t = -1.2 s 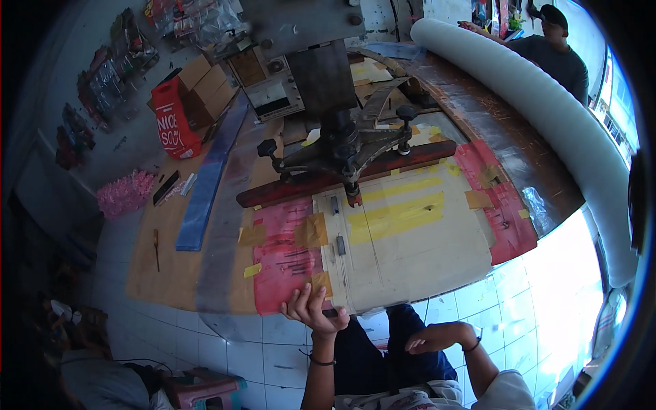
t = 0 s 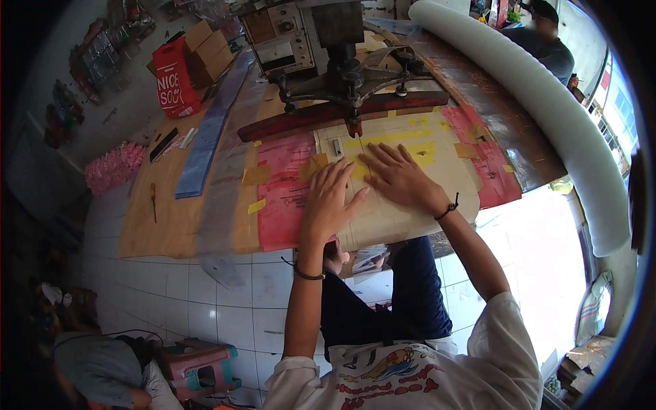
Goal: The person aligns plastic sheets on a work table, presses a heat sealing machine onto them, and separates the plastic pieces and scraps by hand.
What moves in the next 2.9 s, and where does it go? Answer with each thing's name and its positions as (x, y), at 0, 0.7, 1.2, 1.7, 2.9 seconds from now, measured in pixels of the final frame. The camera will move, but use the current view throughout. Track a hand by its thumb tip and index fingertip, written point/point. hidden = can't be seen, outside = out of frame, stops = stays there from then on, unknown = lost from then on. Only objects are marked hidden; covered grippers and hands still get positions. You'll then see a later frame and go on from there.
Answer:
clear plastic sheet: (377, 184) (377, 185) (377, 186) (388, 179) (370, 156)
left hand: (364, 191)/(352, 165) (362, 193)/(347, 162) (362, 193)/(347, 159) (364, 166)/(366, 155) (331, 119)/(337, 92)
right hand: (369, 177)/(366, 154) (374, 179)/(371, 163) (372, 174)/(370, 165) (382, 147)/(378, 131) (399, 99)/(381, 87)

